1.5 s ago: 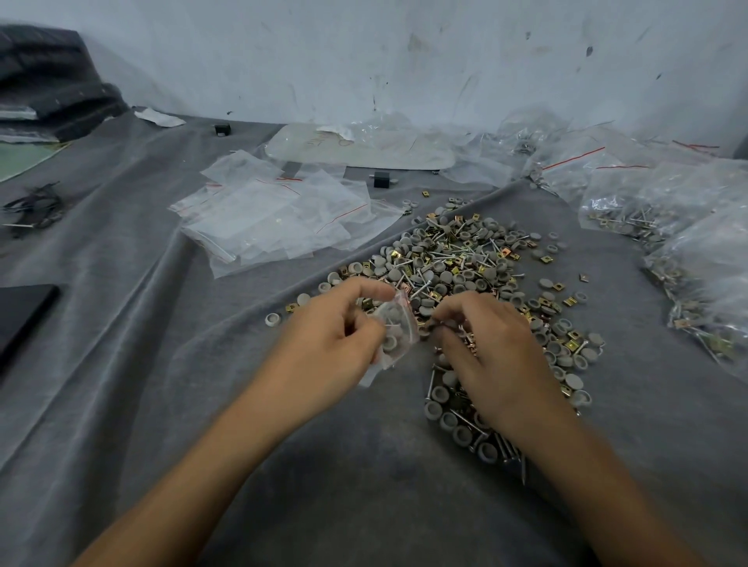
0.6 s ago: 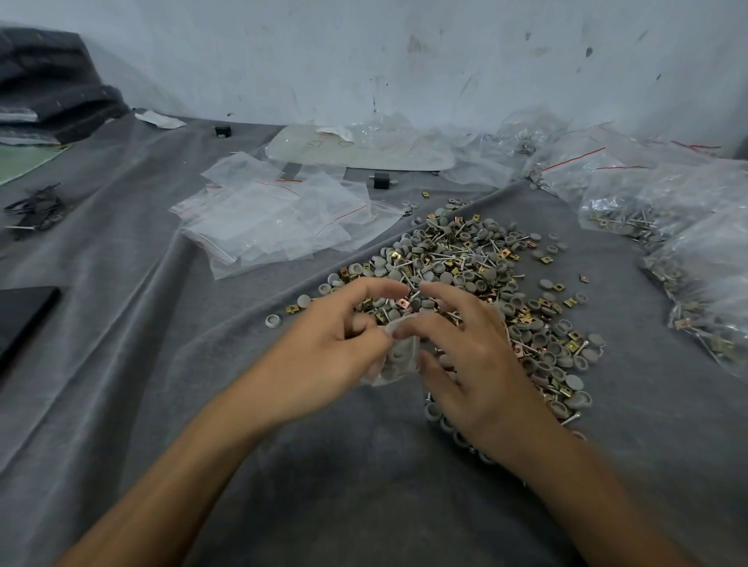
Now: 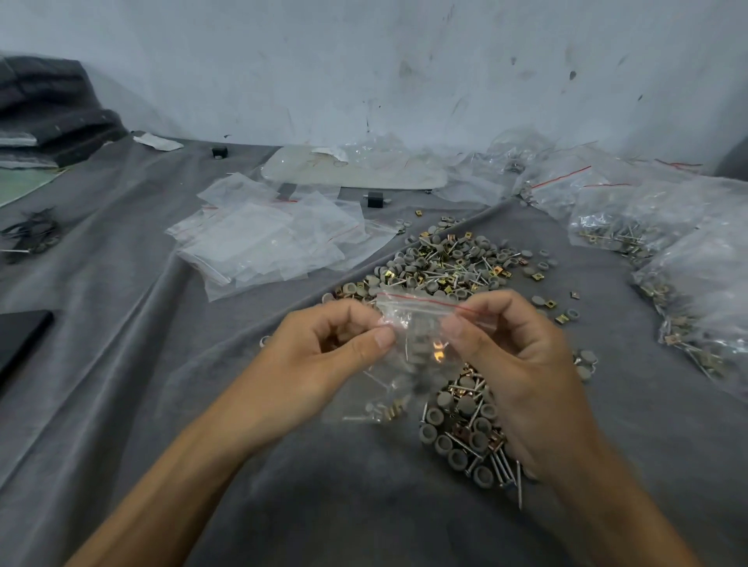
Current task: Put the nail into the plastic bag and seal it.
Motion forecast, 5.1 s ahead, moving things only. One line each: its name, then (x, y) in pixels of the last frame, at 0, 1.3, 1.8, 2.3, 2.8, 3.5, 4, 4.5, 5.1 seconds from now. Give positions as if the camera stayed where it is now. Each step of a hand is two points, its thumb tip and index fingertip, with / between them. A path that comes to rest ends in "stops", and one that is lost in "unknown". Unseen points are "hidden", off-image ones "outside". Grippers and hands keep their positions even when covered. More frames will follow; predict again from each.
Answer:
clear zip bag with red seal: (392, 357) (404, 360) (410, 380) (418, 398) (415, 393) (398, 366) (402, 388) (402, 390) (396, 377)
left hand: (401, 335)/(403, 340) (398, 316)/(393, 322) (402, 323)/(406, 325) (424, 339)/(424, 345) (426, 343)/(423, 338) (385, 313)/(381, 312) (413, 343)/(418, 334) (422, 344)/(419, 343) (396, 331)/(390, 327)
right hand: (443, 324)/(451, 319) (457, 350)/(433, 321) (430, 347)/(424, 341) (425, 354)/(424, 357) (425, 350)/(425, 357) (455, 324)/(448, 325) (423, 348)/(419, 352) (422, 350)/(417, 354) (457, 331)/(451, 341)

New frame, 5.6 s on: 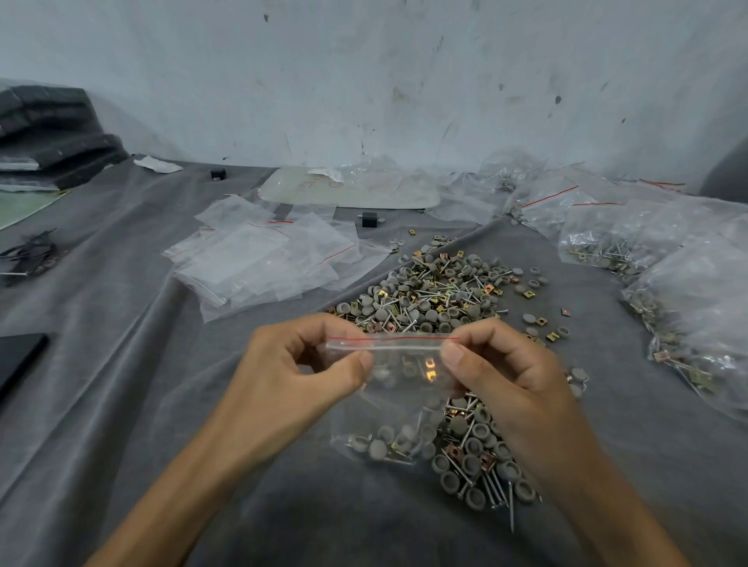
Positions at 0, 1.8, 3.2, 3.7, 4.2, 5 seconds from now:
clear zip bag with red seal: (388, 397) hidden hidden hidden hidden (726, 350)
clear zip bag with red seal: hidden hidden (254, 274) (254, 274) (248, 273) (367, 318)

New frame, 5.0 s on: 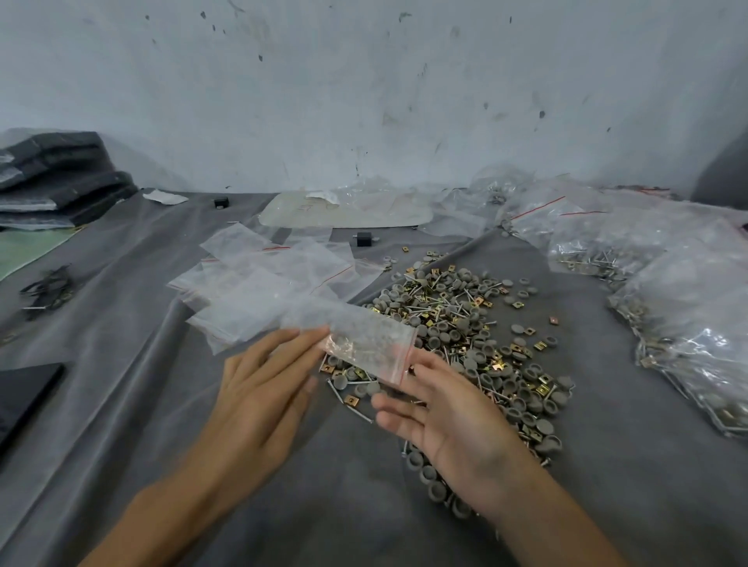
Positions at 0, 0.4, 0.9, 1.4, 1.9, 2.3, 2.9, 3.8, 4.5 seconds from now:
clear zip bag with red seal: (353, 337) (356, 361) (325, 339) (328, 365) (344, 373) (357, 389) (362, 401) stops
grey round plastic cap: hidden hidden hidden hidden (436, 344) (376, 392) (368, 390) hidden hidden
left hand: (315, 382)/(332, 345) (381, 404)/(380, 347) (314, 358)/(336, 352) (322, 379)/(344, 369) (349, 376)/(358, 366) (353, 371)/(365, 379) (352, 367)/(362, 387) (355, 374)/(367, 395) (357, 376)/(366, 391)
right hand: (412, 366)/(388, 355) (377, 412)/(349, 368) (355, 431)/(335, 382) (442, 336)/(431, 312) (440, 339)/(427, 333) (382, 390)/(369, 390) (374, 398)/(369, 386) (447, 352)/(437, 342) (467, 342)/(464, 336)

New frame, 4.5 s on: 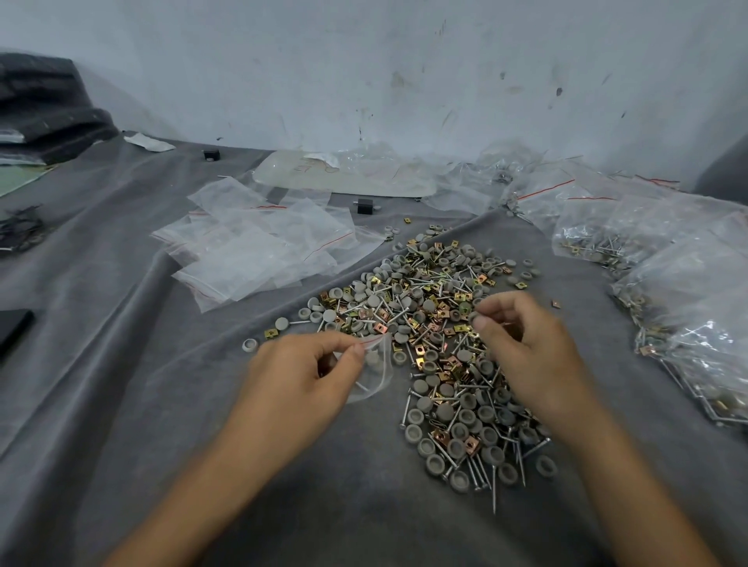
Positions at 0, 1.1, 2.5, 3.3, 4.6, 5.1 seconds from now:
left hand: (361, 344)/(370, 360) (357, 350)/(383, 346) (354, 344)/(376, 336) (350, 343)/(371, 347) (341, 337)/(363, 335) (340, 334)/(361, 334)
right hand: (477, 317)/(474, 311) (441, 332)/(431, 316) (477, 347)/(465, 347) (476, 328)/(469, 318) (447, 328)/(436, 319) (419, 366)/(417, 351)

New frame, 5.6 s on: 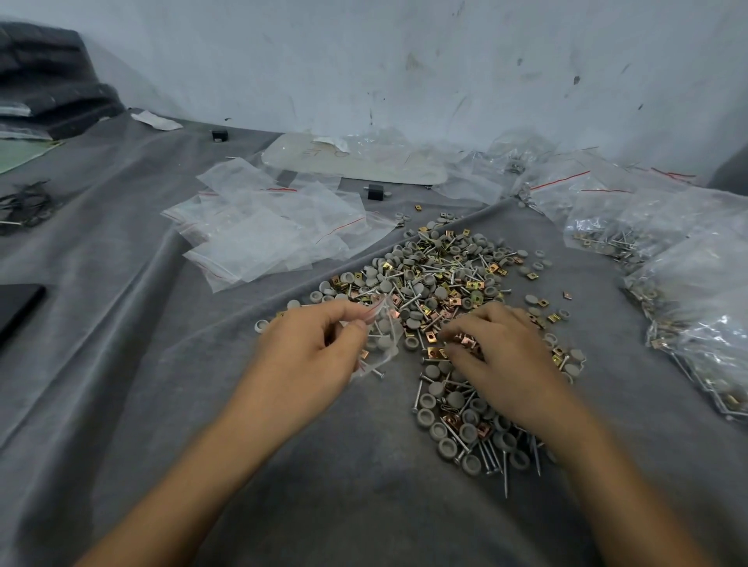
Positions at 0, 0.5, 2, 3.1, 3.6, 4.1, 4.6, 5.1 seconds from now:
left hand: (358, 318)/(379, 316) (359, 318)/(382, 320) (367, 324)/(389, 326) (373, 329)/(402, 327) (365, 324)/(390, 323) (367, 326)/(390, 328) stops
right hand: (445, 340)/(438, 333) (422, 348)/(426, 319) (433, 342)/(437, 343) (420, 322)/(417, 303) (456, 338)/(452, 327) (458, 347)/(447, 338) (464, 354)/(448, 348) (468, 319)/(462, 313)

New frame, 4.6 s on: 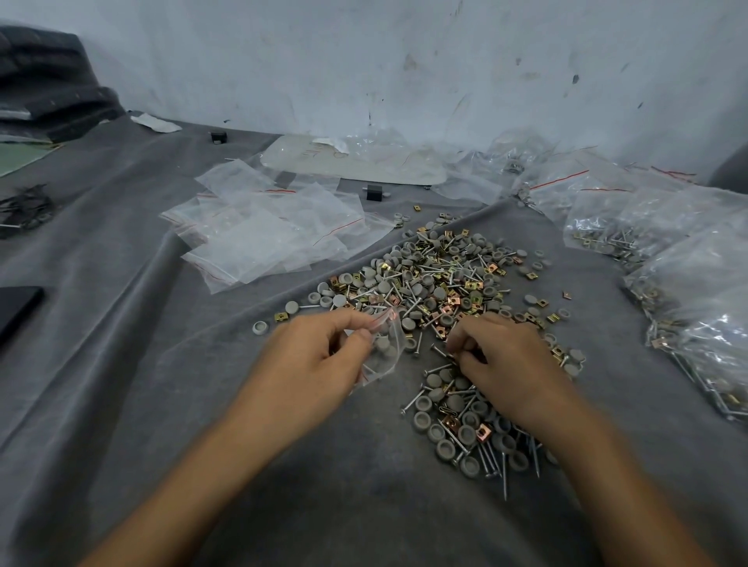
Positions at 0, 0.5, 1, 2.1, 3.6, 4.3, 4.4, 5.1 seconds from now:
clear zip bag with red seal: (381, 346) (380, 345) (382, 346) (381, 352) (378, 346) (380, 346) (379, 346) (263, 316)
small brass fittings: hidden hidden (456, 317) (409, 328) hidden hidden hidden hidden
left hand: (365, 327)/(389, 331) (365, 327)/(389, 332) (365, 326)/(388, 329) (375, 331)/(403, 328) (366, 326)/(394, 310) (366, 326)/(390, 319) (366, 325)/(388, 325) (235, 274)/(233, 262)
right hand: (462, 354)/(446, 349) (466, 320)/(460, 313) (459, 322)/(454, 306) (409, 340)/(408, 321) (459, 337)/(451, 334) (455, 348)/(441, 348) (453, 348)/(437, 342) (457, 351)/(458, 359)

